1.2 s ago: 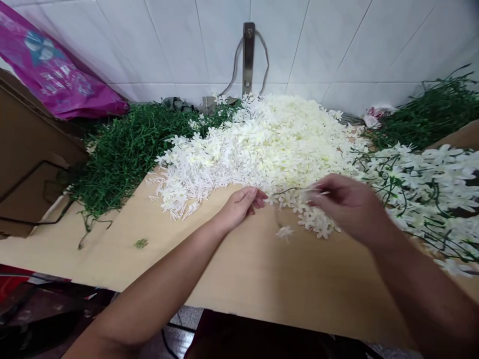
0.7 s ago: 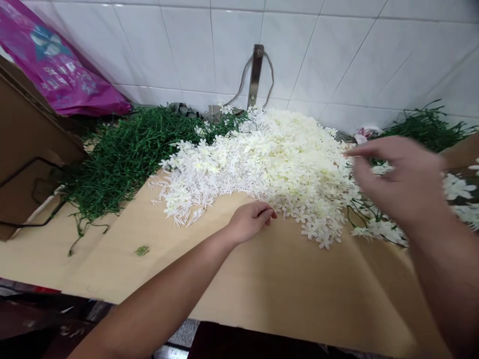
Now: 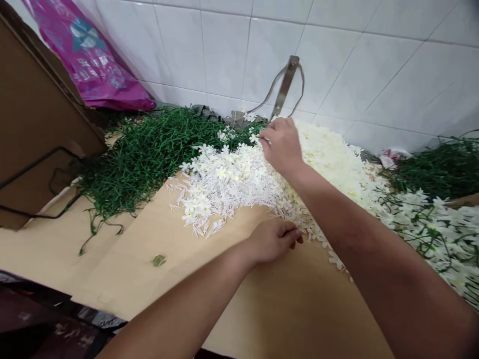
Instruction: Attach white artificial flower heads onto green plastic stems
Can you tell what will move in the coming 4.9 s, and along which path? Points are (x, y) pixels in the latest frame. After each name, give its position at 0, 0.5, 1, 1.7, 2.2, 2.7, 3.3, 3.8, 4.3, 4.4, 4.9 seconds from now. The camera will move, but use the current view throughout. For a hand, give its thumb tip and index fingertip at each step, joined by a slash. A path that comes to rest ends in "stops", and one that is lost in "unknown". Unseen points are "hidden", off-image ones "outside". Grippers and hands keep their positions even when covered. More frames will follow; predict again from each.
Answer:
forked green plastic stem: hidden (308, 252) (282, 270) stops
white artificial flower head: hidden hidden hidden (326, 195) (305, 229) (300, 227) (302, 229) (299, 227) (313, 232) stops
small white plastic stamen: hidden hidden (294, 214) (295, 217) (295, 219) (299, 222) (301, 224) (299, 224) (312, 227) (314, 226) (318, 228)
left hand: (301, 232)/(302, 246) (311, 229)/(308, 238) (295, 256)/(294, 263) (293, 241)/(288, 251) (294, 217)/(291, 220) (294, 228)/(291, 226) (300, 227)/(294, 231) (300, 226)/(294, 230) (309, 233)/(302, 232) (313, 232)/(305, 231) (311, 232)/(304, 236)
right hand: (261, 138)/(257, 142) (321, 251)/(306, 252) (292, 214)/(285, 212) (322, 194)/(325, 196) (312, 224)/(313, 226) (309, 227)/(309, 228) (311, 228)/(309, 232) (307, 228)/(301, 231) (314, 226)/(318, 227) (315, 227)/(318, 228) (319, 232)/(314, 227)

